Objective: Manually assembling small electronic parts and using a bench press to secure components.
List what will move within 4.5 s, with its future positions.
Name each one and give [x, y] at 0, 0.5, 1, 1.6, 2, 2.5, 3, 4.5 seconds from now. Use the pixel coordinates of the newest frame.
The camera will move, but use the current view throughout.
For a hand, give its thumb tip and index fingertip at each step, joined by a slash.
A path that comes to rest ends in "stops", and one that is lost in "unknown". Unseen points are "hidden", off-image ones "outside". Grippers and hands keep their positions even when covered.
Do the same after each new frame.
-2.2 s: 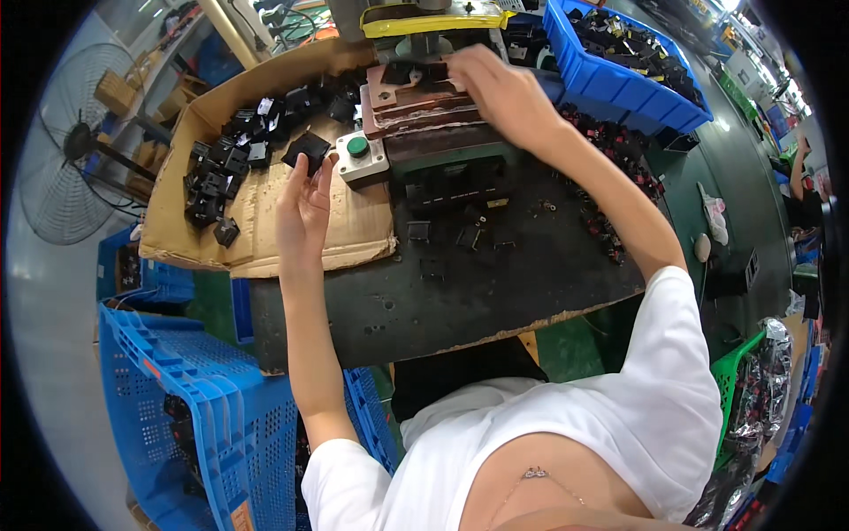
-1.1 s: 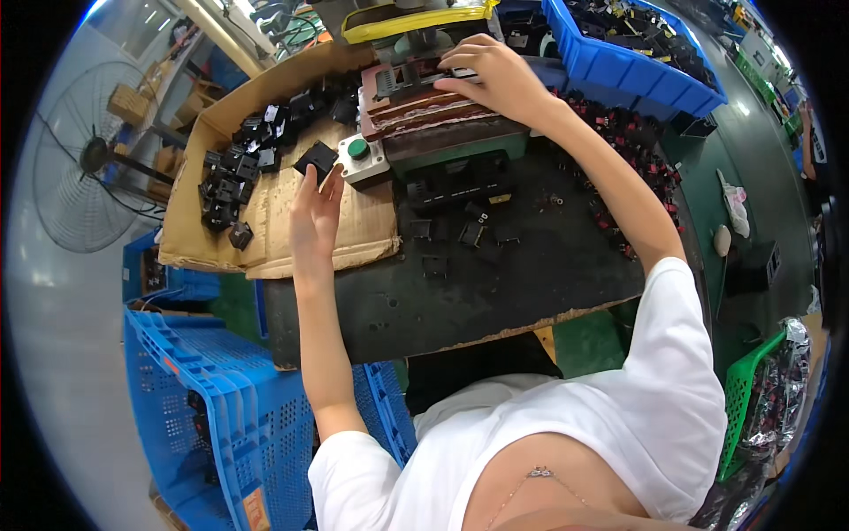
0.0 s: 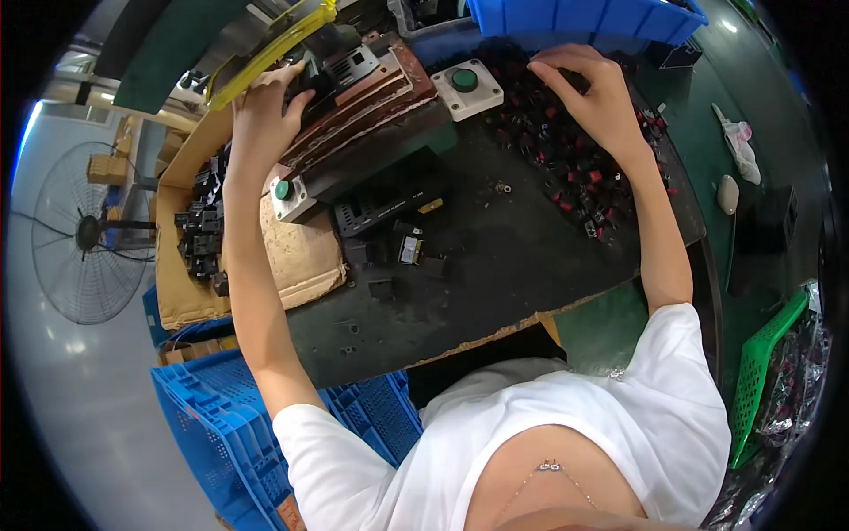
small silver-faced module: [410, 248] [410, 248] [410, 248] [410, 248] [406, 251] [402, 247] [386, 230] [285, 110]
red and black rocker switch: hidden hidden hidden hidden hidden [505, 128] [503, 108] [491, 112]
left hand: [308, 90]/[299, 64] [318, 96]/[313, 75] [324, 120]/[310, 80] [389, 238]/[381, 230] [412, 242]/[389, 237] [419, 234]/[399, 229] [402, 239]/[377, 212] [290, 110]/[285, 94]
right hand: [541, 71]/[541, 62] [528, 105]/[523, 96] [522, 127]/[508, 112] [538, 125]/[516, 104] [519, 128]/[516, 112] [506, 134]/[499, 118] [512, 101]/[490, 99] [503, 110]/[483, 94]

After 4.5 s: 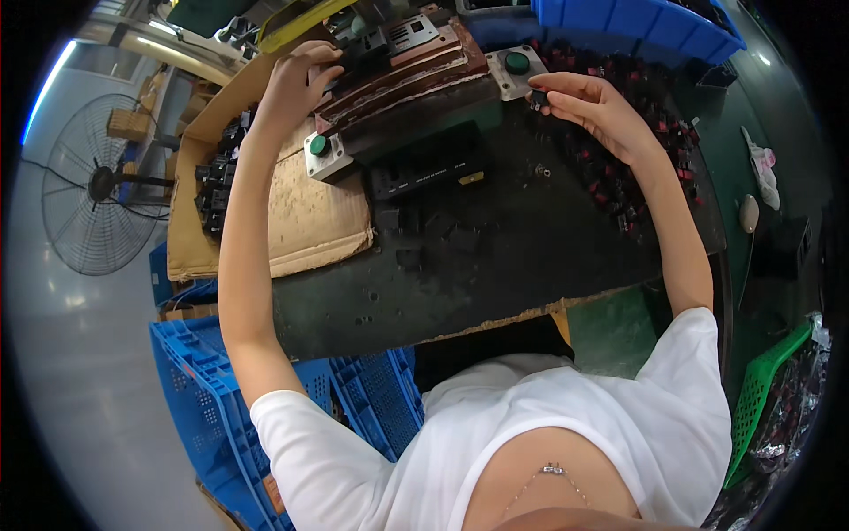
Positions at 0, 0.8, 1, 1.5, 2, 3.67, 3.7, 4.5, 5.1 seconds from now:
red and black rocker switch: [537, 98] [545, 87] [543, 98] [450, 19] [443, 1] [440, 6] [440, 6] hidden hidden
left hand: [335, 68]/[332, 53] [316, 99]/[294, 75] [321, 144]/[301, 121] [341, 151]/[321, 132] [331, 148]/[318, 132] [336, 143]/[323, 131] [337, 144]/[324, 132] [315, 150]/[281, 133] [285, 162]/[270, 151]
right hand: [552, 97]/[531, 80] [558, 89]/[528, 71] [552, 98]/[529, 81] [454, 20]/outside [448, 9]/outside [533, 54]/[552, 53] [532, 56]/[550, 54] [425, 24]/[409, 2] [387, 38]/[373, 17]

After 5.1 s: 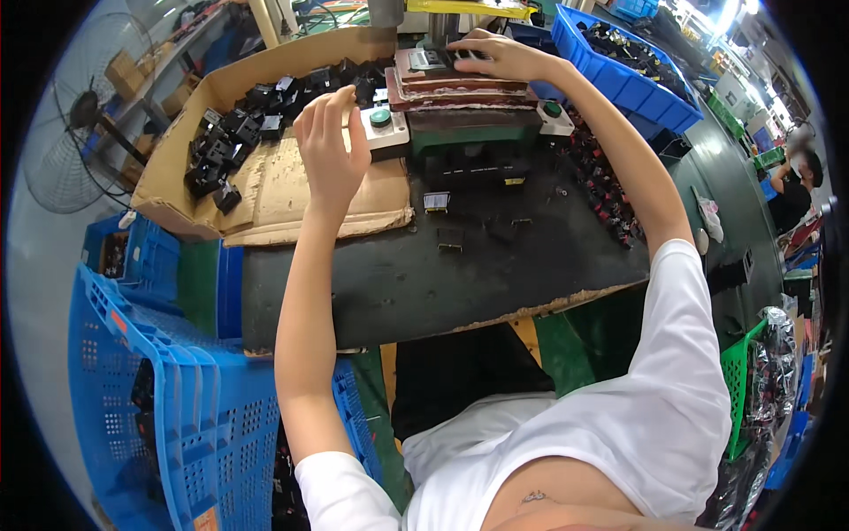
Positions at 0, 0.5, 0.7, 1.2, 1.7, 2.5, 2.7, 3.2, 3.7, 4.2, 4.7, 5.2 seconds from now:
long black faceplate panel: [454, 61] [463, 42] [451, 86] [480, 140] [486, 134] [479, 131] [478, 131] [468, 161] [470, 161] [473, 160] [459, 160] [426, 159]
black square socket module: hidden hidden hidden [477, 126] [481, 126] [475, 127] [472, 124] [464, 157] [467, 160] [467, 157] [449, 152] [420, 153]
red and black rocker switch: hidden hidden hidden hidden [528, 126] [525, 124] [522, 134] [514, 159] [515, 155] [516, 150] [498, 144] [475, 139]
left hand: [358, 110]/[357, 89] [365, 110]/[363, 89] [393, 105]/[375, 87] [451, 154]/[428, 148] [442, 154]/[416, 154] [435, 154]/[411, 154] [433, 148]/[410, 142] [403, 137]/[419, 130] [405, 141]/[423, 138] [409, 138]/[422, 131] [399, 128]/[404, 107] [356, 133]/[363, 96]
right hand: [462, 61]/[451, 43] [464, 57]/[447, 35] [468, 102]/[446, 69] [521, 140]/[525, 116] [525, 139]/[531, 117] [522, 141]/[528, 117] [525, 139]/[529, 111] [521, 147]/[508, 158] [524, 143]/[518, 153] [528, 148]/[508, 148] [532, 123]/[508, 136] [545, 111]/[516, 120]

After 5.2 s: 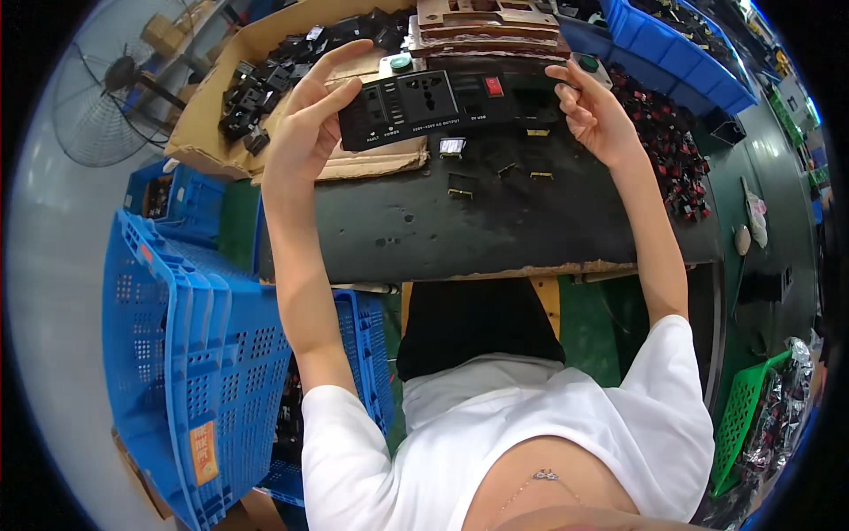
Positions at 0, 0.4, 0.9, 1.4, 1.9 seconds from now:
long black faceplate panel: [431, 104] [364, 66] hidden hidden hidden
black square socket module: [426, 97] [354, 52] hidden hidden hidden
red and black rocker switch: [494, 86] [455, 0] hidden hidden hidden
black square socket module: hidden hidden hidden [269, 80] [293, 55]
left hand: [357, 80]/[369, 45] [215, 84]/[228, 25] [114, 135]/[116, 104] [286, 87]/[268, 82] [286, 63]/[282, 60]
right hand: [573, 62]/[543, 69] [573, 66]/[546, 72] [560, 71]/[538, 82] [513, 130]/[511, 109] [515, 115]/[514, 102]

